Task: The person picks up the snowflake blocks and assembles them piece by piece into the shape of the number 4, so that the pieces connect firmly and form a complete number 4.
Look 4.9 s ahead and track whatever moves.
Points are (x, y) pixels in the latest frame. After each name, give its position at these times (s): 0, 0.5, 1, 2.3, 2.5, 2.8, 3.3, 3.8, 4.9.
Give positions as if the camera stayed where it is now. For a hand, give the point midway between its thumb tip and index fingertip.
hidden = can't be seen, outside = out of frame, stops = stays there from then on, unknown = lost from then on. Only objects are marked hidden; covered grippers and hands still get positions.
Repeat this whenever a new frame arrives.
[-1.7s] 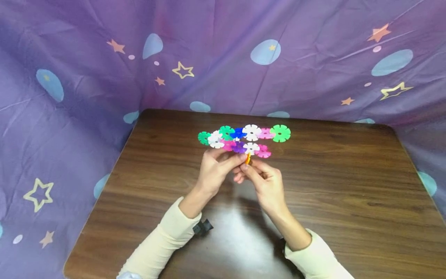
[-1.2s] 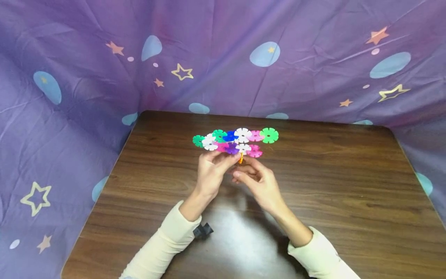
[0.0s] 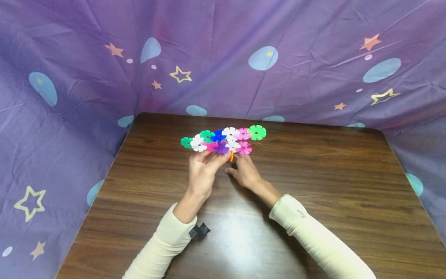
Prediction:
brown snowflake block: hidden hidden hidden (242, 161) (246, 159) (253, 151) (261, 141) hidden hidden
right hand: (232, 162) (226, 158) (226, 161) (251, 161) (256, 156) (260, 149) (266, 138) (263, 139) (244, 136)

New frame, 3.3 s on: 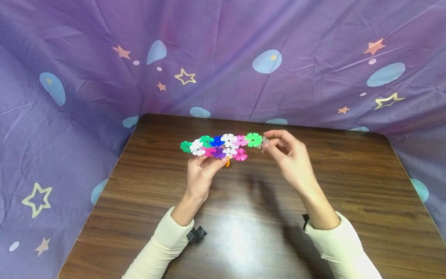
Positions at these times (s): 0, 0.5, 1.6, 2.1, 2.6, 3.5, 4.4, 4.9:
brown snowflake block: (264, 143) hidden hidden (229, 148) (232, 146) (231, 148) (232, 146) hidden
right hand: (269, 140) (266, 141) (247, 137) (244, 140) (248, 139) (242, 143) stops

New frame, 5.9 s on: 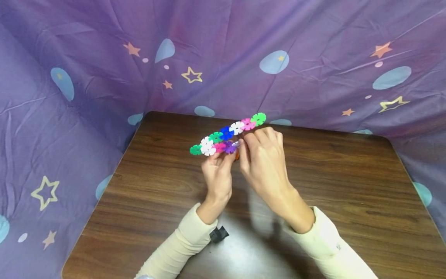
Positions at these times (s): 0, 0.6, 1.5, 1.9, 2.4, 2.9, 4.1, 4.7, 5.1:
brown snowflake block: hidden hidden (236, 137) (237, 139) (240, 142) (242, 143) (243, 146) stops
right hand: (250, 143) (248, 141) (273, 162) (269, 163) (259, 157) (250, 148) (253, 154) (262, 151) (263, 147)

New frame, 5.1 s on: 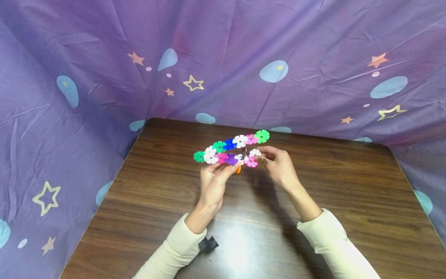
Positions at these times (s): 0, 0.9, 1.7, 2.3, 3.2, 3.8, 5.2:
multicolored snowflake block assembly: (232, 151) (234, 153) (235, 153) (235, 151) (235, 152) (233, 152) (238, 162)
brown snowflake block: (245, 152) (247, 155) (247, 155) (247, 154) (248, 156) (245, 156) (249, 163)
white snowflake block: (255, 155) (253, 148) (252, 146) (249, 145) (250, 146) (247, 147) (250, 153)
left hand: (243, 160) (244, 164) (244, 165) (246, 162) (246, 165) (244, 163) (252, 174)
right hand: (263, 154) (262, 149) (258, 148) (259, 147) (265, 133) (266, 133) (272, 141)

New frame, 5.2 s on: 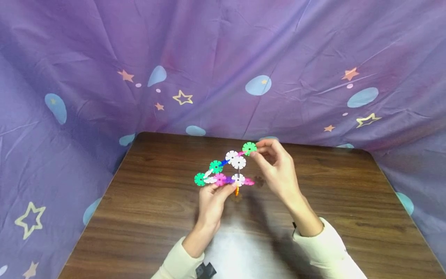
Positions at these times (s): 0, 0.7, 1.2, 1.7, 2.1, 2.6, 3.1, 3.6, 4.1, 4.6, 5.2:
right hand: (259, 150) (257, 152) (256, 153) (257, 153) (256, 154) (256, 155) stops

